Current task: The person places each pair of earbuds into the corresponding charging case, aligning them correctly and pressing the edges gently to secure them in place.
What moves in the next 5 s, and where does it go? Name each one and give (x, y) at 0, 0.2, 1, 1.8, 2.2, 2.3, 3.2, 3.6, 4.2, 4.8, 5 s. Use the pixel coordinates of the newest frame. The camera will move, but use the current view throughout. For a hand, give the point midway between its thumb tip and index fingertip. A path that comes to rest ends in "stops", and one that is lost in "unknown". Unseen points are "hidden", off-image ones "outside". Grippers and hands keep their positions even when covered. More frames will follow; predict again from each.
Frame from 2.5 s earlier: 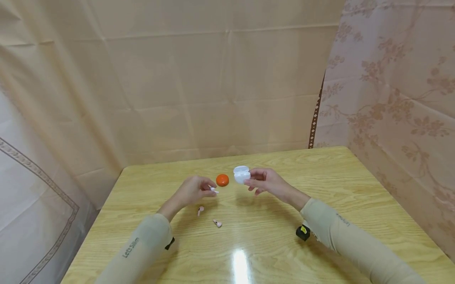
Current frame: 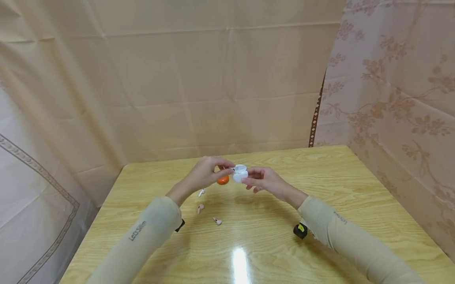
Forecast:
left hand: (235, 171) (235, 171) (236, 170) (236, 171) (236, 172) (235, 172) (235, 172) (234, 172) (222, 174) (208, 188) (208, 191)

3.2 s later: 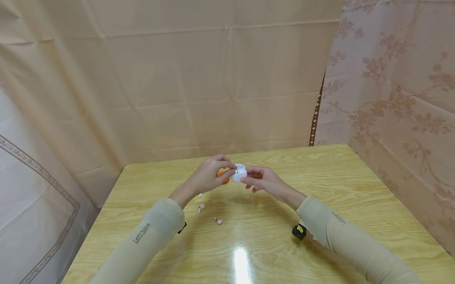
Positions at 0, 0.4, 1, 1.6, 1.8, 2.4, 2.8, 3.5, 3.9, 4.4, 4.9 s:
white earbud: (236, 171) (236, 172) (237, 170) (237, 171) (237, 172) (237, 175) (237, 177) (237, 179) (238, 181) hidden hidden
white earbud: (200, 195) (200, 195) (200, 195) (202, 193) (203, 192) (204, 191) (212, 185) (228, 172) (231, 173) (237, 173) (238, 174)
left hand: (236, 172) (235, 172) (223, 174) (208, 189) (208, 191) (207, 193) (213, 188) (232, 175) (235, 175) (240, 175) (241, 176)

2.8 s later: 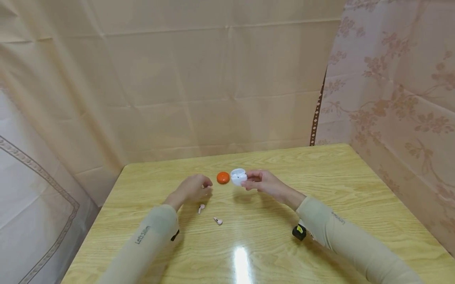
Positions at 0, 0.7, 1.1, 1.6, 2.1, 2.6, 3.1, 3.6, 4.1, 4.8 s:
white charging case: (239, 177) (240, 179) (240, 182) (240, 182) (240, 182) (240, 183) (240, 183) (240, 184) stops
white earbud: (212, 185) (228, 172) (231, 173) (237, 173) (238, 174) (238, 176) (240, 177) stops
left hand: (213, 188) (232, 175) (235, 175) (240, 175) (241, 176) (241, 177) stops

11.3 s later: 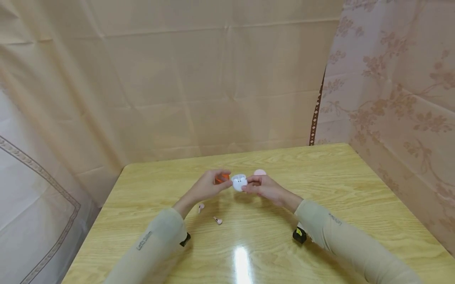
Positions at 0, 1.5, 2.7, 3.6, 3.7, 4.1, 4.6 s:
white charging case: (240, 183) (239, 178) (243, 179) (239, 175) stops
right hand: (243, 186) (242, 178) (246, 177) (241, 174) (241, 175) (241, 172) (239, 171)

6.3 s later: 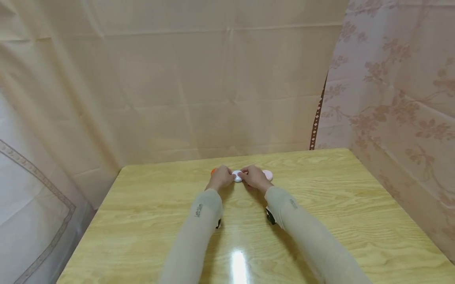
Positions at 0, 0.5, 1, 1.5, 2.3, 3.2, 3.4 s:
pink charging case: (267, 175) (267, 175) (267, 175) (266, 176) (267, 175) (253, 174) (245, 175)
left hand: (234, 178) (236, 171) (256, 170) (262, 174) (263, 173) (250, 171) (242, 172)
right hand: (239, 174) (245, 169) (263, 165) (266, 173) (266, 174) (255, 173) (248, 174)

